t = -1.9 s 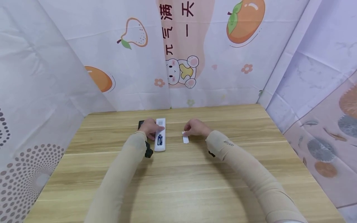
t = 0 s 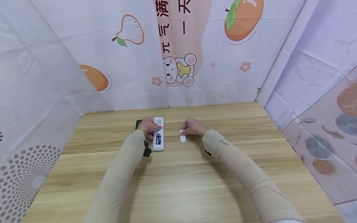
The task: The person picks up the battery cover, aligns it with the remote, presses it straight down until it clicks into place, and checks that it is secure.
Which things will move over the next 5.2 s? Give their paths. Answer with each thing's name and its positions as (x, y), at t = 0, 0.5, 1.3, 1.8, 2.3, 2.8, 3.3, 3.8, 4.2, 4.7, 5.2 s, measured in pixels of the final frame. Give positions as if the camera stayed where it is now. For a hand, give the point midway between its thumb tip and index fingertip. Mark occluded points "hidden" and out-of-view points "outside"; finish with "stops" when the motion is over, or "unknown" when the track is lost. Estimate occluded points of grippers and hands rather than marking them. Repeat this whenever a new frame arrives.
small white battery cover: (183, 136) (183, 136) (182, 136) (181, 136) (181, 135) (180, 135) (179, 135) (179, 135) (171, 134) (165, 134) (160, 134)
right hand: (181, 134) (181, 134) (180, 135) (178, 133) (179, 132) (178, 132) (177, 132) (177, 131) (169, 131) (163, 131) (159, 131)

